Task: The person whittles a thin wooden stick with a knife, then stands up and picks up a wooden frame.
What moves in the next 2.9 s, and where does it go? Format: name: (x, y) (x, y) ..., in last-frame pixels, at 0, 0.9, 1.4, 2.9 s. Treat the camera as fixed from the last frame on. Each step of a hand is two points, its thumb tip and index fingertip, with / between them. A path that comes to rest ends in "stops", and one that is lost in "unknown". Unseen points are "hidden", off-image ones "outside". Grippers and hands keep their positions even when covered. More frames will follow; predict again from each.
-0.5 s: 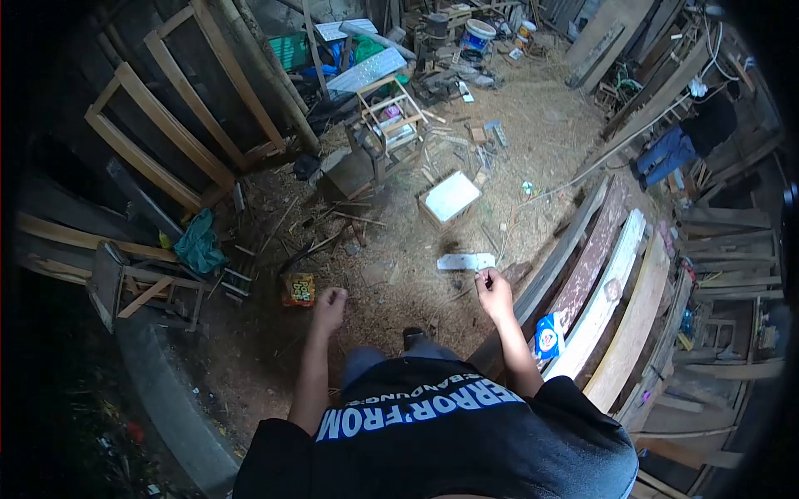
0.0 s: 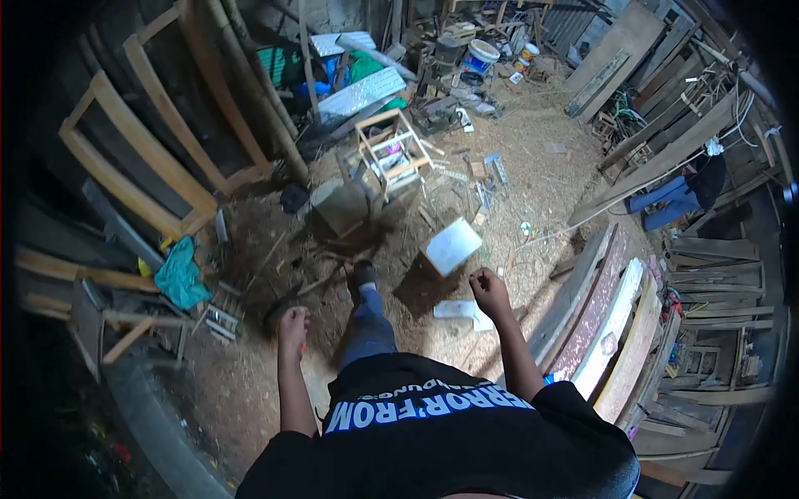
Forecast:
small wooden stool frame: (392, 153) (392, 153) (386, 160) (405, 80)
left hand: (301, 306)/(308, 310) (356, 138)/(359, 144) (371, 157)/(372, 161) (347, 91)/(348, 87)
right hand: (470, 278)/(473, 276) (423, 130)/(428, 129) (407, 143)/(416, 137) (469, 86)/(448, 87)

